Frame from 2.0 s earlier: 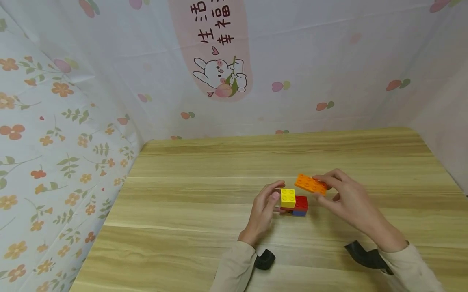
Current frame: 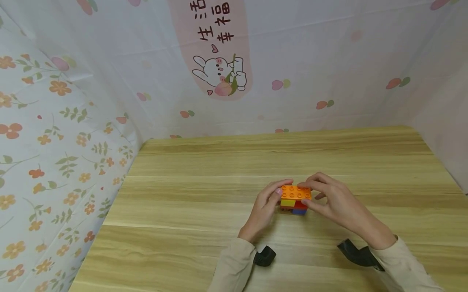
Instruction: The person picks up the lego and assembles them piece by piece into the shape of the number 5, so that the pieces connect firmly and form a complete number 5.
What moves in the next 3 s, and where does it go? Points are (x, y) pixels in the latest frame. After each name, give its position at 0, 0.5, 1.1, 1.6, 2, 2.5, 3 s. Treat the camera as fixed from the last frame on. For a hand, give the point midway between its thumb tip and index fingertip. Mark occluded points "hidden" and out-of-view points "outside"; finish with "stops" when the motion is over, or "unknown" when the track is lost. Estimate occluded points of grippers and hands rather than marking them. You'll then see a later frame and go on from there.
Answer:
left hand: (290, 186) (292, 187) (290, 188) (280, 183) (268, 190) (279, 204) (287, 203)
right hand: (304, 196) (304, 196) (302, 198) (306, 195) (336, 191) (337, 204) (310, 210)

